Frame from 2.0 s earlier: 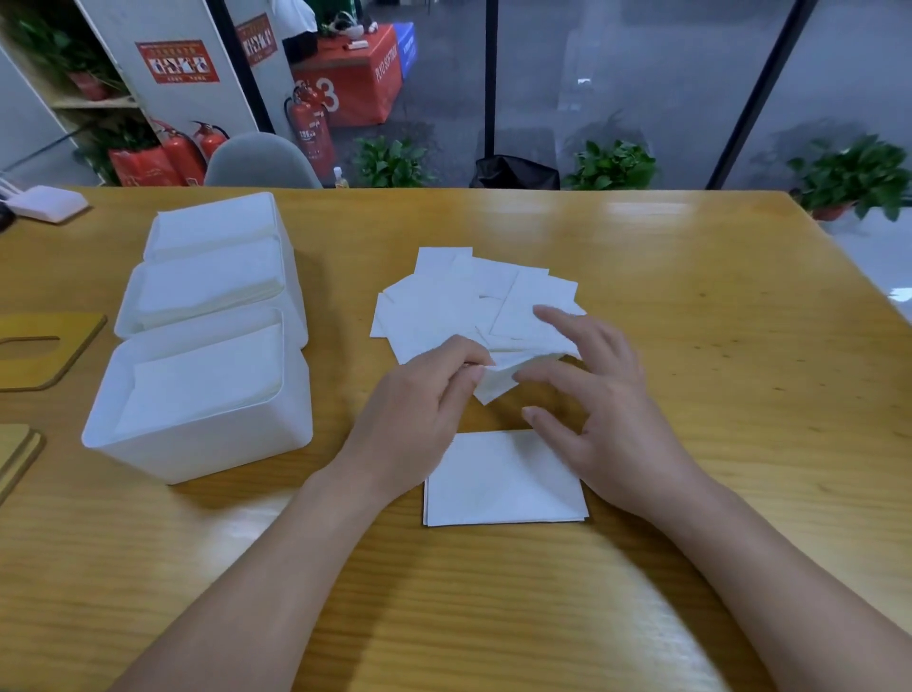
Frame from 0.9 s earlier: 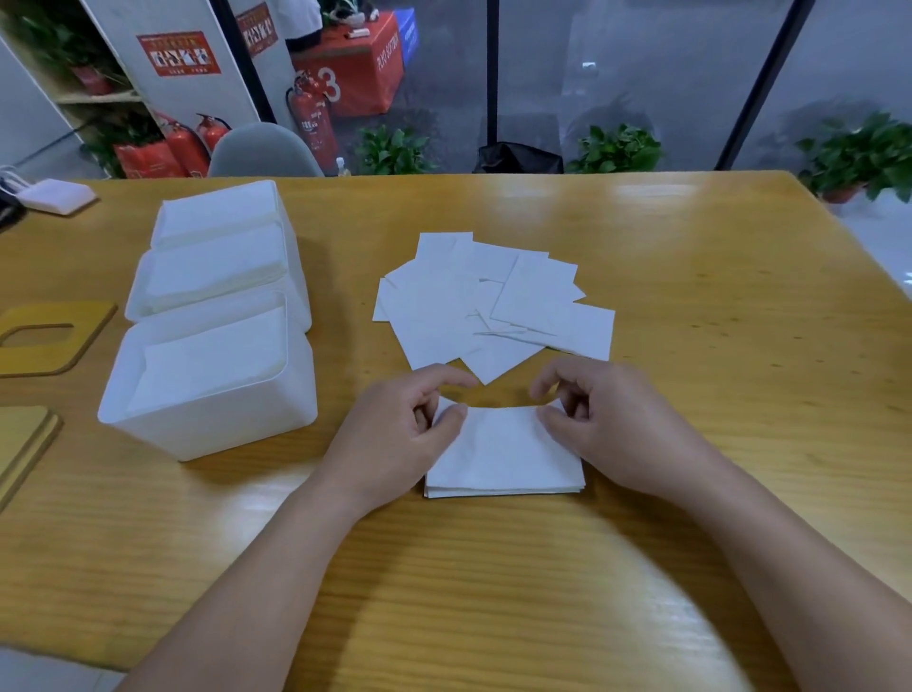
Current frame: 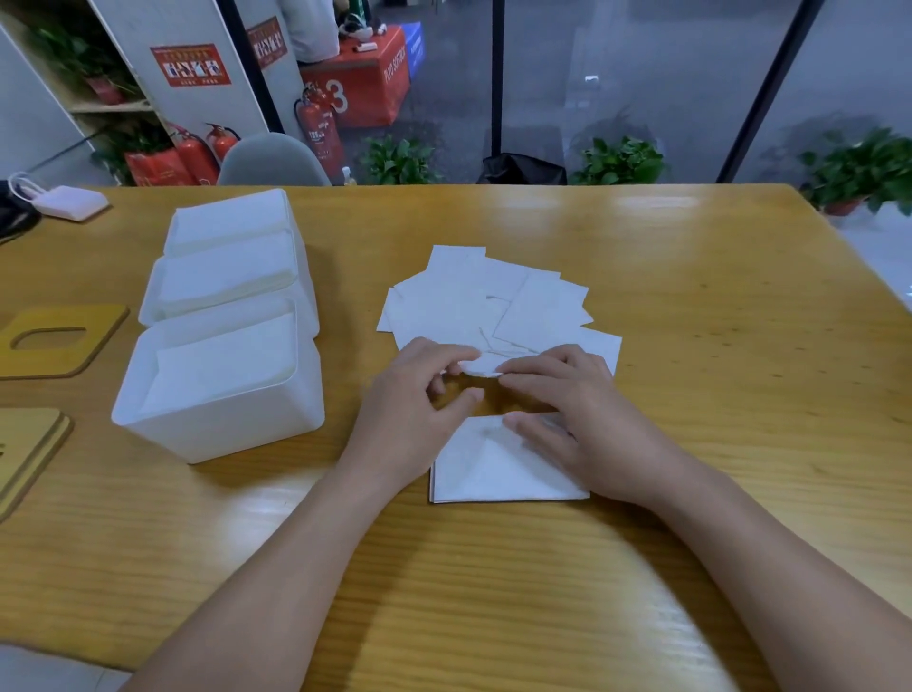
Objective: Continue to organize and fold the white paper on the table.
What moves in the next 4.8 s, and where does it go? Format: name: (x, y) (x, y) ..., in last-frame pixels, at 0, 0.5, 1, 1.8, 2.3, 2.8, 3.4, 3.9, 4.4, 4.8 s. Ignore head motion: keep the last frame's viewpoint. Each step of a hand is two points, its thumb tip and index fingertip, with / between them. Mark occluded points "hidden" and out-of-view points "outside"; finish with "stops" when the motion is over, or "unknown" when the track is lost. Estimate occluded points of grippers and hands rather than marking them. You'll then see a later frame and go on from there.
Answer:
white paper napkin: hidden (493, 357) (440, 357) (504, 420) (510, 458) (516, 467) (516, 467) (516, 467) hidden hidden
white paper napkin: hidden (550, 370) (545, 357) (528, 380) (514, 397) (538, 402) (537, 392) (519, 390) (523, 421) (522, 465)
left hand: (478, 390)/(483, 360) (459, 354)/(469, 361) (390, 329)/(397, 327) (460, 373)/(452, 337) (464, 415)/(479, 380) (496, 435)/(487, 428) (493, 417)/(483, 410) (470, 387)/(480, 377) (452, 376)/(462, 344) (466, 421)/(492, 392)
right hand: (510, 414)/(499, 382) (551, 386)/(542, 366) (596, 388)/(552, 359) (545, 405)/(534, 371) (542, 444)/(539, 397) (562, 405)/(584, 387) (567, 373)/(557, 350) (556, 385)/(545, 361) (565, 364)/(561, 361) (556, 423)/(554, 413)

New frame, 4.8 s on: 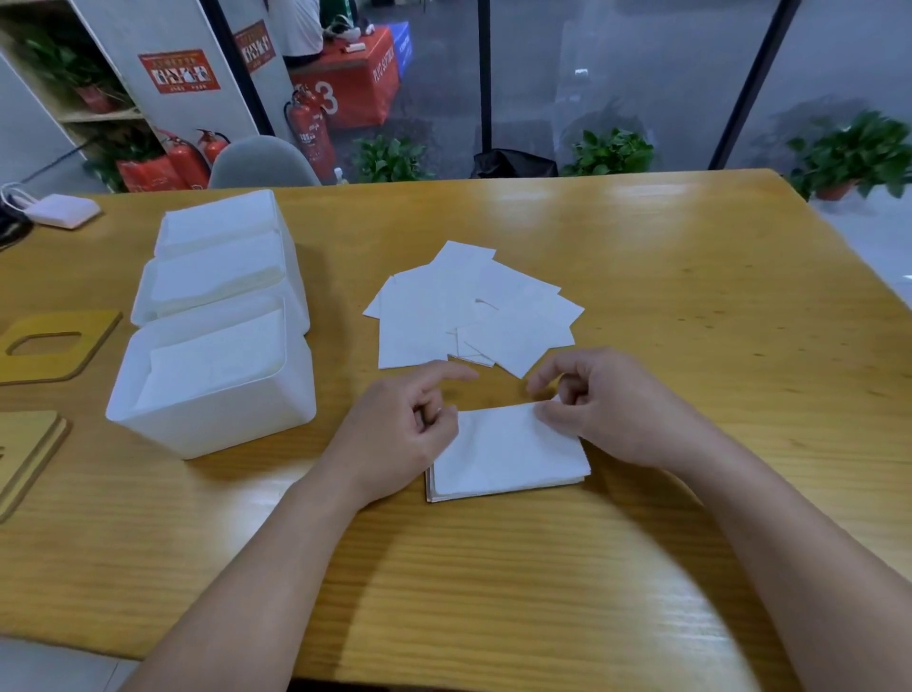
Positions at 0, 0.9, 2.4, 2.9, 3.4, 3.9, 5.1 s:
white paper napkin: hidden (469, 351) (505, 444) (503, 446) (503, 446) (503, 446) hidden
white paper napkin: hidden hidden (503, 346) (503, 346) (483, 375) (491, 375) (496, 449)
left hand: (453, 408)/(477, 379) (426, 358)/(455, 341) (450, 404)/(465, 401) (441, 389)/(453, 388) (464, 397)/(466, 357) (443, 369)/(453, 369) (446, 373)/(450, 386)
right hand: (542, 407)/(539, 398) (499, 418)/(489, 379) (548, 416)/(528, 381) (519, 408)/(515, 365) (533, 385)/(519, 379) (542, 362)/(535, 362) (514, 406)/(516, 362)

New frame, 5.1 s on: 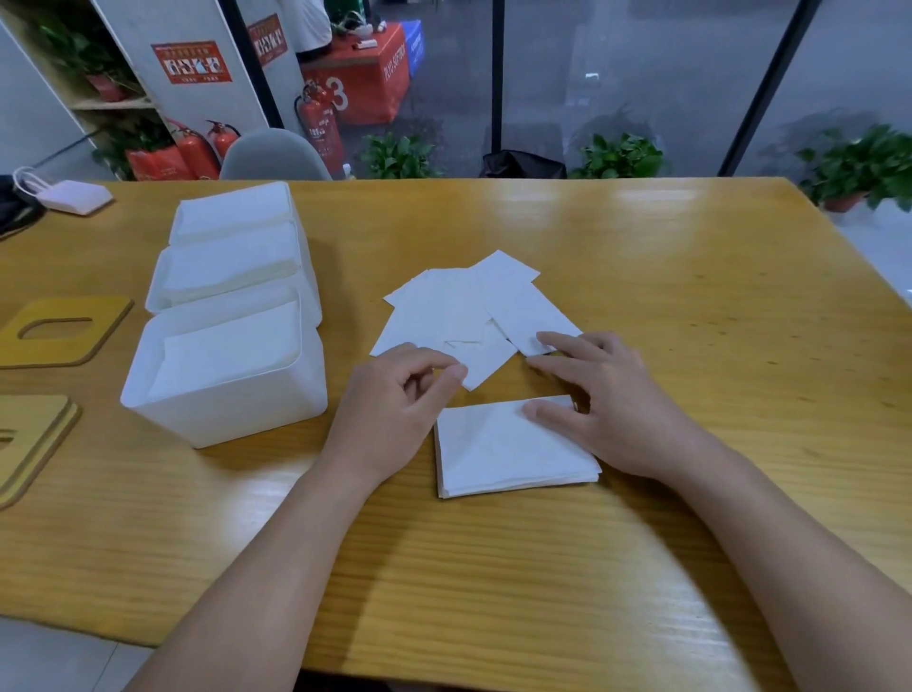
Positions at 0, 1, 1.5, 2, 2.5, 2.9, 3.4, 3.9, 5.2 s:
white paper napkin: (533, 317) (502, 364) (501, 371) (515, 438) (506, 432) (506, 432) (506, 432) hidden hidden
white paper napkin: hidden hidden hidden (430, 324) (430, 324) (427, 315) (473, 338) (509, 365) (506, 425)
left hand: (461, 370)/(464, 383) (471, 372)/(470, 329) (455, 363)/(462, 345) (469, 407)/(481, 383) (441, 370)/(454, 375) (452, 355)/(467, 342) (445, 357)/(453, 353) (451, 365)/(456, 354) (417, 360)/(418, 342)
right hand: (528, 406)/(529, 362) (518, 409)/(494, 375) (555, 345)/(564, 296) (557, 413)/(534, 374) (531, 431)/(518, 399) (515, 428)/(509, 387) (526, 392)/(537, 314) (554, 357)/(550, 352) (543, 386)/(545, 363)

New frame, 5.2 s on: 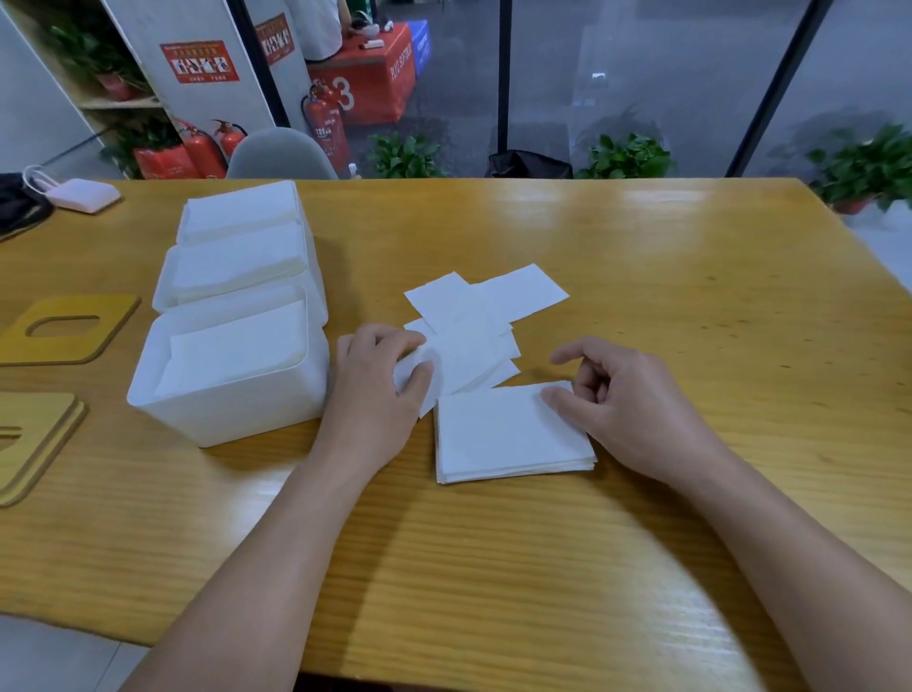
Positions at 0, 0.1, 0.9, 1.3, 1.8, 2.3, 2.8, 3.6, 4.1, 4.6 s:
white paper napkin: (456, 358) (457, 359) (480, 346) (512, 386) (514, 429) (513, 429) (513, 429) hidden hidden hidden
white paper napkin: (447, 302) (447, 302) (447, 302) (447, 302) (447, 302) (447, 302) (483, 332) (509, 366) (514, 417) (510, 423)
left hand: (424, 360)/(425, 342) (428, 364)/(416, 341) (437, 337)/(439, 339) (463, 358)/(468, 341) (456, 400)/(475, 378) (452, 359)/(471, 351) (490, 380)/(505, 364) (453, 343)/(456, 343) (465, 380)/(471, 357) (456, 366)/(463, 363)
right hand: (551, 388)/(553, 364) (550, 388)/(553, 368) (552, 366)/(556, 343) (566, 356)/(564, 329) (560, 404)/(550, 375) (533, 406)/(532, 388) (540, 376)/(537, 314) (558, 360)/(546, 355) (561, 398)/(543, 371) (545, 392)/(546, 377)

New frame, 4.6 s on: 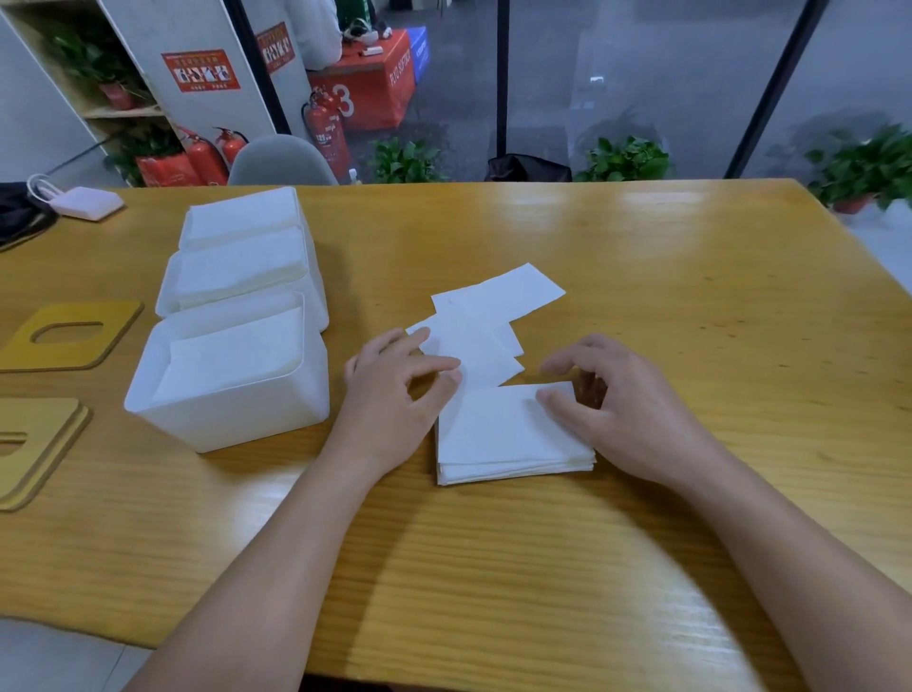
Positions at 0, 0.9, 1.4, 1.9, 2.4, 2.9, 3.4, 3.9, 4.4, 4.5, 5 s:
white paper napkin: (467, 351) (499, 307) (482, 355) (514, 424) (512, 430) (512, 430) (512, 430) (512, 430) hidden hidden hidden
white paper napkin: (514, 294) (514, 294) (514, 294) (514, 294) (514, 294) (526, 339) (520, 340) (495, 368) (515, 415) (515, 425) (512, 427)
left hand: (456, 368)/(462, 366) (470, 376)/(460, 339) (449, 351)/(441, 363) (457, 392)/(475, 341) (480, 374)/(479, 350) (458, 358)/(446, 391) (455, 362)/(454, 354) (468, 368)/(465, 319) (462, 377)/(473, 335) (461, 389)/(477, 351) (462, 368)/(462, 352)
right hand: (544, 393)/(544, 378) (525, 398)/(524, 344) (531, 389)/(525, 348) (564, 388)/(560, 395) (539, 399)/(528, 376) (538, 393)/(536, 361) (542, 393)/(544, 355) (554, 375)/(541, 370) (556, 376)/(552, 356) (552, 397)/(544, 377) (538, 395)/(539, 381)

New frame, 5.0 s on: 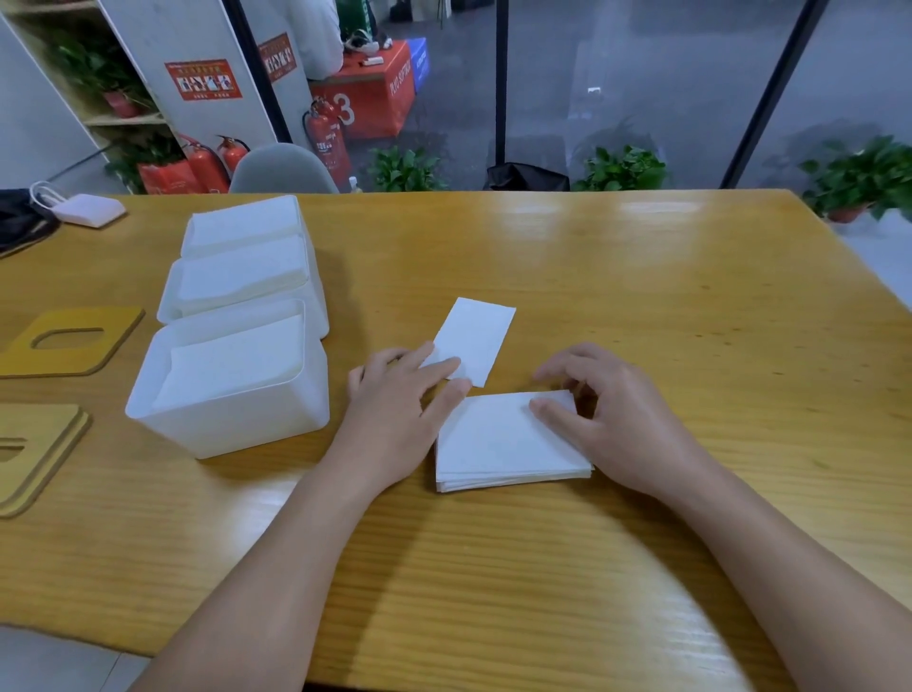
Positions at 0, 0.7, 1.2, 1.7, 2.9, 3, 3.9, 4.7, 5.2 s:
stack of white paper napkins: (512, 442) (512, 442) (512, 442) (512, 442) (535, 362) (532, 346) (511, 367) (510, 398) (452, 447)
white paper napkin: (472, 341) (445, 344) (505, 386) (510, 431) hidden hidden hidden hidden hidden
left hand: (461, 375)/(461, 359) (423, 353)/(407, 295) (472, 383)/(445, 305) (466, 396)/(463, 339) (498, 366)/(496, 342) (496, 356)/(491, 329) (475, 371)/(428, 288) (476, 392)/(439, 300) (427, 424)/(375, 329)
right hand: (537, 402)/(537, 388) (538, 393)/(536, 378) (557, 368)/(557, 330) (559, 398)/(552, 357) (551, 362)/(574, 298) (554, 353)/(579, 283) (529, 371)/(567, 295) (534, 405)/(539, 352) (500, 433)/(509, 397)

